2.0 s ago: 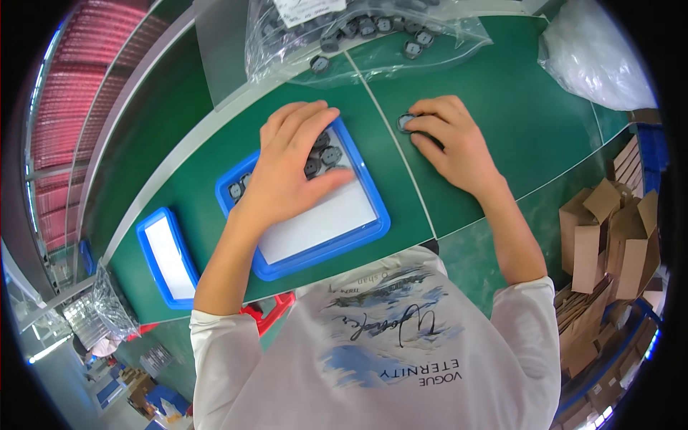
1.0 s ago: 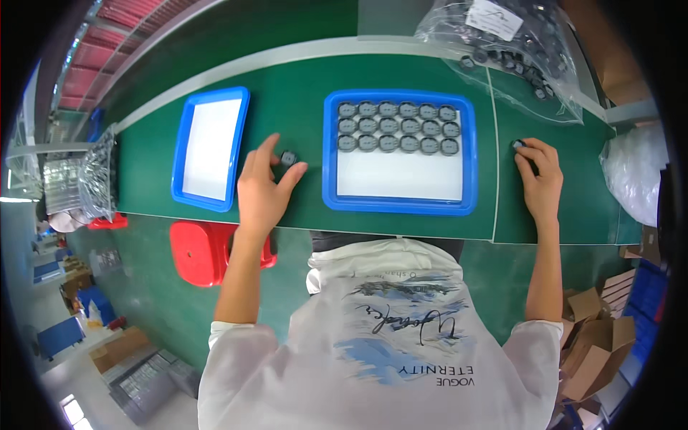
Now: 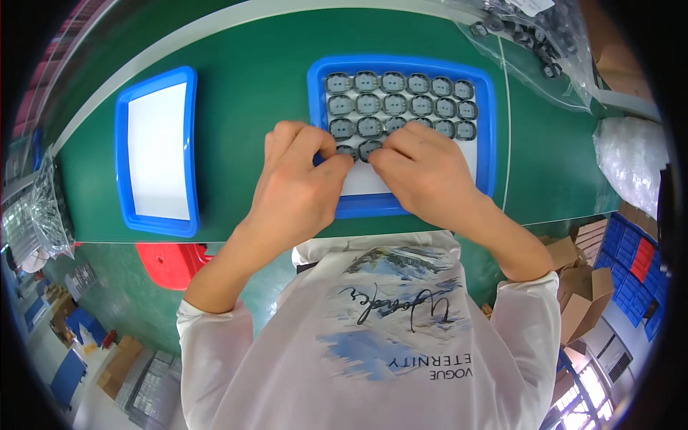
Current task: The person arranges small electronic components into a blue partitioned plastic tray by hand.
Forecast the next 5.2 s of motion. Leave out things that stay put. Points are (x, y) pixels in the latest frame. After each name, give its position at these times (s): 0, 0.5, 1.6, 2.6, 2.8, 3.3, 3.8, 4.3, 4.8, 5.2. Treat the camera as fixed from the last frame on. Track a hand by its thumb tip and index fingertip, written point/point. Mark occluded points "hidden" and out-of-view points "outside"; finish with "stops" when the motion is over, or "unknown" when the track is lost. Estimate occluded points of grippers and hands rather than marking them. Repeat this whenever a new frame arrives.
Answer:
small gray component: hidden hidden (274, 139) (340, 178) stops
small gray component: hidden hidden (515, 146) (364, 175) stops
small gray component: hidden hidden hidden hidden hidden hidden (525, 127) (523, 122) (521, 122) (458, 163)
small gray component: hidden hidden hidden hidden hidden hidden hidden hidden (256, 132) (332, 149)
left hand: (334, 176)/(345, 166) (477, 44)/(479, 35) (264, 162)/(266, 138) (332, 194)/(336, 184) (332, 195)/(338, 177) (489, 25)/(490, 16) (480, 34)/(477, 25) (480, 11)/(481, 4) (244, 144)/(234, 134) (312, 161)/(320, 151)
right hand: (384, 168)/(381, 162) (487, 23)/(489, 12) (518, 159)/(520, 149) (379, 193)/(379, 184) (375, 193)/(378, 183) (502, 44)/(505, 32) (520, 131)/(525, 113) (513, 132)/(520, 119) (520, 130)/(524, 123) (468, 170)/(469, 163)

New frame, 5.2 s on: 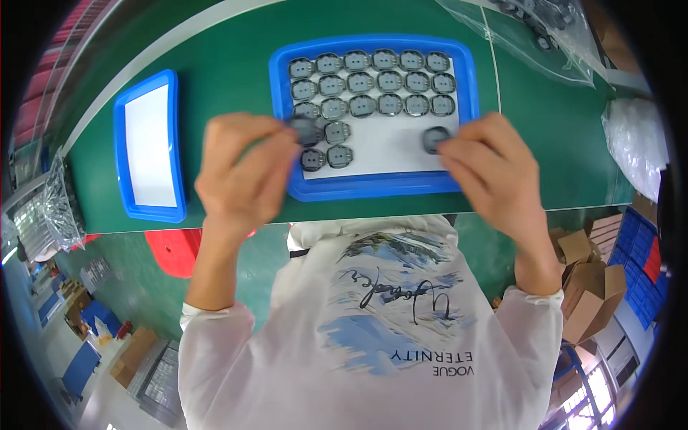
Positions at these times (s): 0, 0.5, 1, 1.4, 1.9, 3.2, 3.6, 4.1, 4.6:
small gray component: (435, 140) (394, 131) stops
small gray component: (304, 131) (368, 130) stops
small gray component: hidden hidden hidden (538, 55) (521, 98) (446, 128) stops
small gray component: hidden hidden hidden hidden (529, 68) (529, 68) (502, 88) (417, 159) (407, 156)
left hand: (285, 144)/(288, 133) (360, 149)/(363, 139) (370, 126)/(371, 112) (514, 16)/(526, 10) (449, 65)/(452, 56) (442, 96)/(452, 80) (464, 11)/(465, 4) (380, 178)/(378, 165) (371, 178)/(370, 169)
right hand: (453, 149)/(452, 140) (410, 148)/(410, 147) (486, 94)/(493, 74) (530, 58)/(534, 47) (519, 106)/(525, 98) (502, 91)/(505, 71) (506, 100)/(510, 87) (441, 180)/(435, 170) (427, 175)/(426, 167)

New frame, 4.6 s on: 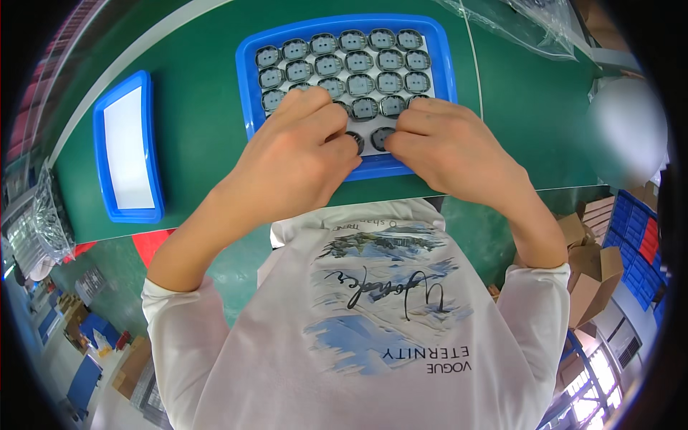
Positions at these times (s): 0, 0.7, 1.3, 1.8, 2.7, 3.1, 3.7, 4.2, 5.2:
small gray component: (383, 139) (363, 136) (357, 140) (364, 140) (366, 132) (366, 132) (366, 132) (366, 132) hidden
small gray component: (354, 143) (343, 136) (338, 137) (338, 137) (338, 137) (338, 137) (338, 137) (338, 137) hidden
small gray component: hidden hidden hidden hidden hidden (473, 8) (478, 45) (492, 97) (405, 127)
small gray component: hidden hidden hidden hidden hidden hidden hidden (211, 104) (385, 129)
left hand: (345, 163)/(342, 154) (333, 158)/(326, 154) (325, 166)/(339, 128) (343, 156)/(366, 130) (338, 152)/(374, 113) (344, 147)/(374, 93) outside (210, 120)/(205, 109) (376, 147)/(367, 147)
right hand: (405, 157)/(403, 148) (388, 151)/(384, 139) (490, 27)/(495, 3) (473, 4)/outside outside (474, 14)/(473, 1) (474, 54)/(471, 28) (496, 107)/(502, 94) (417, 143)/(416, 137)

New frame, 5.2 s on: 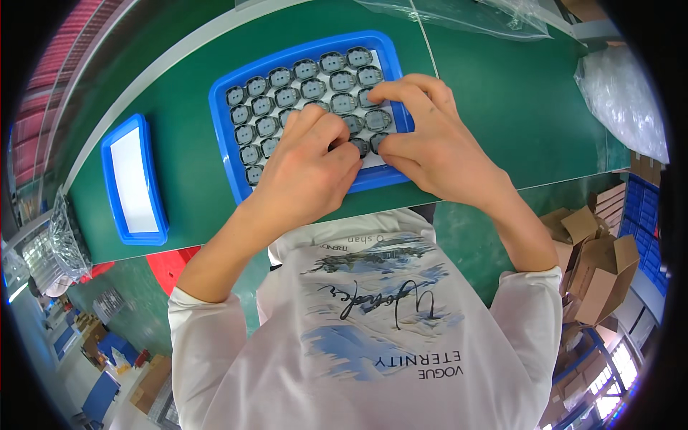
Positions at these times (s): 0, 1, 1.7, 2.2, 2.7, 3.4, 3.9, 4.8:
blue plastic tray with white liner: (312, 120) (201, 47) (162, 15) (155, 21) (149, 25) (105, 63) stops
blue plastic tray with white liner: (133, 181) (133, 181) (133, 181) (133, 181) (133, 181) (138, 185) (135, 186) (342, 133)
left hand: (353, 166)/(343, 166) (167, 100)/(142, 62) (162, 48)/(138, 27) (161, 49)/(137, 32) (165, 45)/(137, 23) (124, 179)/(121, 173) (113, 174)/(110, 173) (266, 192)/(263, 183)
right hand: (393, 157)/(391, 152) (314, 20)/(310, 4) (210, 11)/outside (195, 19)/(202, 0) (187, 23)/outside (426, 27)/(428, 22) (466, 5)/(501, 7) (420, 11)/outside

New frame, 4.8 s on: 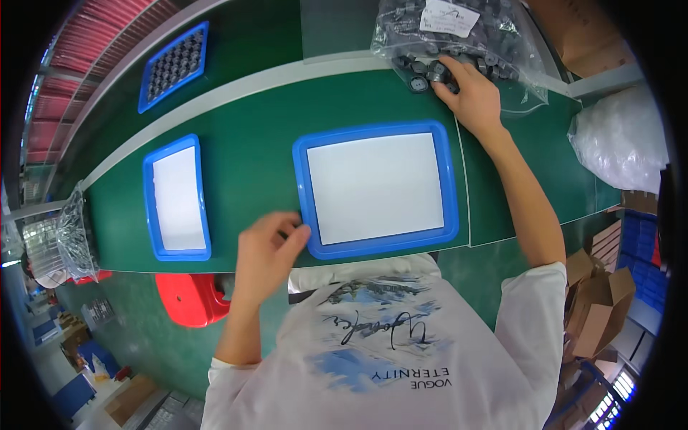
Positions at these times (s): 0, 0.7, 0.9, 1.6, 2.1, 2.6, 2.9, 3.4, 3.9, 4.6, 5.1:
small gray component: hidden (369, 166) (352, 167) (334, 162) (322, 155) (318, 155) stops
small gray component: hidden (393, 164) (372, 160) (351, 169) (338, 150) stops
small gray component: hidden (406, 105) (406, 105) (406, 105) (406, 105) (406, 104) (329, 105) (295, 121) (349, 143) (361, 146) (358, 147)
small gray component: hidden hidden hidden hidden (431, 150) (421, 153) (415, 156) (393, 163) (389, 161) (380, 145) (380, 143)
left hand: (304, 233)/(300, 225) (357, 194)/(368, 175) (346, 182)/(354, 160) (332, 179)/(325, 169) (320, 166)/(315, 155) (400, 103)/(400, 93) (324, 100)/(327, 93) (292, 131)/(292, 122) (340, 160)/(340, 152) (352, 160)/(356, 151) (415, 103)/(411, 86)
right hand: (438, 83)/(443, 61) (415, 174)/(399, 149) (393, 171)/(377, 151) (367, 181)/(359, 165) (357, 164)/(353, 158) (427, 168)/(420, 158) (420, 164)/(417, 151) (405, 178)/(399, 163) (396, 174)/(397, 159) (384, 160)/(383, 142) (442, 100)/(441, 89)

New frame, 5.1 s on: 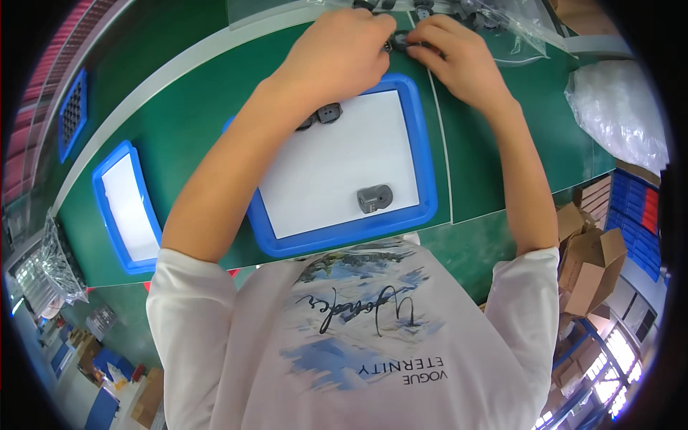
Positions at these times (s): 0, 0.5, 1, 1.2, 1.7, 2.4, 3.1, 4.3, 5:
small gray component: (386, 45) (350, 107) (361, 106) stops
small gray component: (401, 41) (380, 107) (384, 102) stops
small gray component: (368, 200) (368, 200) (368, 200) (368, 200) (368, 200) (371, 203) (326, 157) hidden (297, 176)
small gray component: (383, 196) (383, 196) (383, 196) (383, 196) (383, 196) (384, 197) (369, 170) (346, 168) (340, 167)
left hand: (380, 57)/(374, 37) (354, 123)/(354, 118) (347, 124)/(347, 119) (349, 126)/(357, 109) (299, 135)/(301, 72) (357, 207)/(366, 173) (325, 184)/(329, 169) (316, 206)/(328, 175) (300, 198)/(310, 179)
right hand: (416, 51)/(413, 38) (398, 122)/(396, 115) (402, 114)/(399, 107) (399, 116)/(396, 107) (384, 114)/(362, 77) (401, 217)/(392, 185) (379, 183)/(366, 164) (362, 182)/(356, 175) (362, 179)/(355, 171)

